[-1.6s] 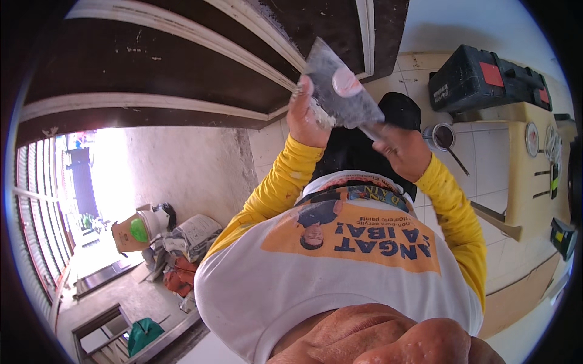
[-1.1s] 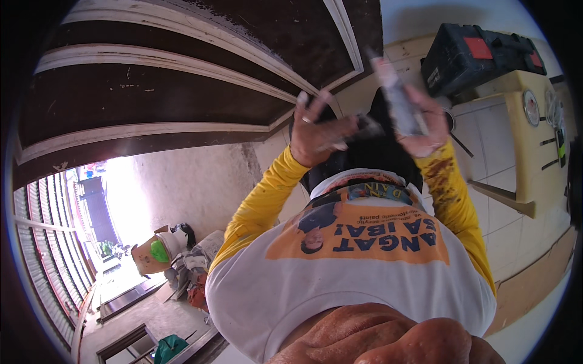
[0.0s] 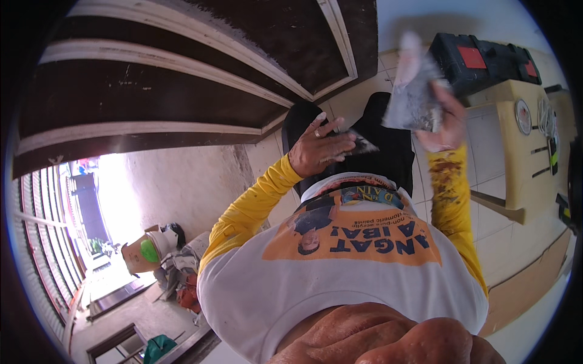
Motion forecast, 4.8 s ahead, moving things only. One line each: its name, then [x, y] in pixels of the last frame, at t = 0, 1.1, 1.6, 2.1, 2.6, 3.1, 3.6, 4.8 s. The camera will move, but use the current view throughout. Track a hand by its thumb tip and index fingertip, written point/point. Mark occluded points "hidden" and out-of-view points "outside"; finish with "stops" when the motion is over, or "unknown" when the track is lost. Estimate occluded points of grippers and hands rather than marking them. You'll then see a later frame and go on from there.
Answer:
wide metal putty scraper: [355, 145] [311, 87] [310, 87] [299, 81] [348, 122] [311, 113] [322, 102] [311, 109]
wide metal putty scraper: [414, 89] [358, 104] [350, 100] [389, 84] [403, 88] [380, 98] [370, 100] [364, 115]
left hand: [335, 145]/[347, 134] [295, 107]/[294, 79] [291, 102]/[295, 81] [282, 104]/[283, 80] [329, 133]/[337, 116] [281, 100]/[301, 88] [285, 93]/[302, 79] [277, 100]/[296, 86]
right hand: [434, 93]/[418, 76] [364, 119]/[344, 97] [370, 110]/[345, 92] [398, 94]/[387, 74] [418, 112]/[407, 81] [394, 110]/[375, 97] [369, 135]/[365, 115] [378, 124]/[369, 103]

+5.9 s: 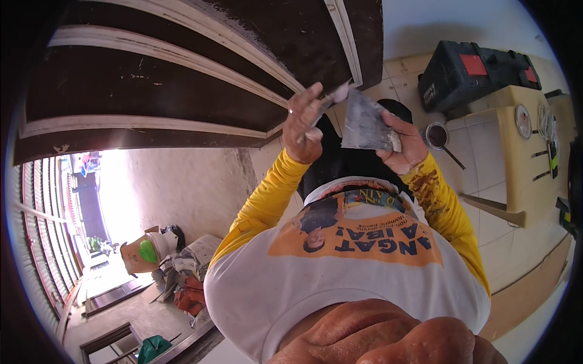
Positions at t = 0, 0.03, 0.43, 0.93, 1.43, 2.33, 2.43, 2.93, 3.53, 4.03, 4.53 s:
wide metal putty scraper: [328, 102] [332, 110] [332, 142] [283, 103] [178, 68] [190, 88] [217, 110] [281, 127] [297, 143] [301, 147] [265, 133]
wide metal putty scraper: [366, 125] [363, 126] [386, 103] [369, 146] [390, 78] [322, 84] [324, 104] [317, 130] [313, 147] [339, 119] [326, 118]
left hand: [325, 136]/[319, 102] [332, 140]/[328, 108] [336, 150]/[340, 136] [247, 101]/[262, 84] [158, 77]/[162, 59] [167, 110]/[169, 89] [192, 126]/[194, 108] [286, 140]/[273, 124] [278, 138]/[291, 125] [293, 153]/[290, 134] [254, 133]/[258, 123]
right hand: [389, 111]/[372, 110] [386, 111]/[369, 110] [406, 115]/[388, 97] [379, 157]/[370, 141] [414, 88]/[392, 82] [341, 77]/[323, 72] [338, 95]/[322, 90] [325, 116]/[312, 118] [331, 149]/[308, 150] [369, 114]/[334, 123] [348, 118]/[329, 118]

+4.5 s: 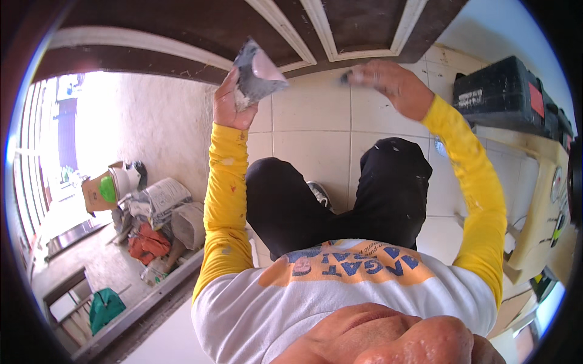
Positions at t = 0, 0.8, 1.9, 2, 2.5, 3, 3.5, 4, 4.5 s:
wide metal putty scraper: [256, 75] [261, 76] [257, 77] [255, 76] [281, 78] [263, 62] [272, 71] stops
wide metal putty scraper: [351, 77] [339, 46] [338, 39] [336, 43] [331, 55] [338, 81] [335, 35] [331, 28] [354, 60]
left hand: [241, 70]/[251, 60] [243, 72]/[254, 61] [253, 88]/[240, 72] [252, 88]/[236, 69] [268, 89]/[268, 71] [257, 69]/[260, 69] [254, 69]/[262, 68] [259, 71]/[263, 67] [259, 71]/[260, 67]
right hand: [382, 88]/[357, 79] [341, 57]/[335, 40] [339, 54]/[341, 38] [336, 54]/[338, 37] [365, 75]/[349, 55] [352, 93]/[338, 79] [336, 50]/[337, 31] [328, 45]/[335, 22] [354, 48]/[352, 51]

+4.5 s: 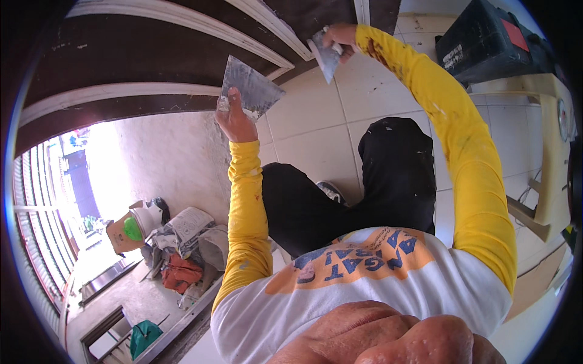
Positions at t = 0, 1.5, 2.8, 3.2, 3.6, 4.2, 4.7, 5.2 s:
wide metal putty scraper: [250, 89] [272, 94] [238, 93] [244, 92] [248, 90] [248, 89] [255, 91] [255, 90]
wide metal putty scraper: [325, 54] [309, 68] [306, 69] [317, 51] [304, 29] [283, 10] outside [337, 51]
left hand: [235, 90]/[236, 86] [254, 89]/[265, 74] [225, 102]/[218, 93] [223, 93]/[230, 86] [226, 91]/[233, 85] [248, 102]/[228, 85] [233, 92]/[242, 79] [231, 92]/[242, 78]
right hand: [320, 42]/[320, 46] [343, 83]/[301, 91] [308, 73]/[300, 55] [307, 35]/[309, 35] [284, 8]/[294, 18] outside outside [327, 38]/[324, 30]

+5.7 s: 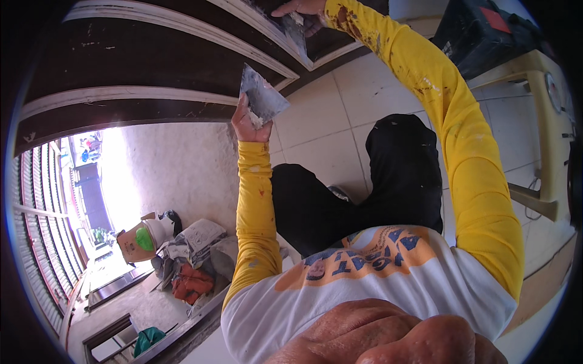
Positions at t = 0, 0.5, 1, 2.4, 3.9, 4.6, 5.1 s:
wide metal putty scraper: [261, 96] [263, 94] [247, 101] [277, 89] [254, 95] stops
wide metal putty scraper: [294, 33] [273, 10] [321, 82] [286, 65] [315, 10] [342, 70] [334, 39]
left hand: [242, 96]/[252, 85] [244, 94]/[253, 83] [236, 99]/[244, 84] [249, 92]/[257, 80] [236, 101]/[242, 89] [232, 101]/[238, 89] [236, 98]/[241, 87]
right hand: [277, 17]/[280, 22] outside [336, 84]/[310, 82] [308, 59]/[281, 56] [339, 14]/[327, 16] [362, 58]/[365, 67] [337, 52]/[344, 44]

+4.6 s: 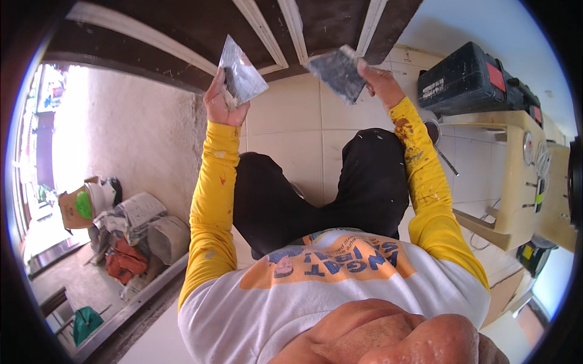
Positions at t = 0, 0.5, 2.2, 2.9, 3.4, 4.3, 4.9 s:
wide metal putty scraper: [240, 75] [244, 73] [243, 79] [291, 92] [255, 80] [166, 7] hidden
wide metal putty scraper: [338, 73] [342, 43] [307, 24] [328, 43] [361, 60] [330, 75] [371, 88]
left hand: [221, 70]/[231, 60] [226, 69]/[235, 59] [223, 74]/[233, 63] [274, 73]/[289, 70] [236, 70]/[248, 58] [133, 1]/outside unknown
right hand: [362, 69]/[361, 78] [341, 55]/[348, 50] [312, 31]/[324, 25] [336, 40]/[328, 40] [373, 66]/[369, 56] [348, 60]/[366, 85] [385, 98]/[377, 93]

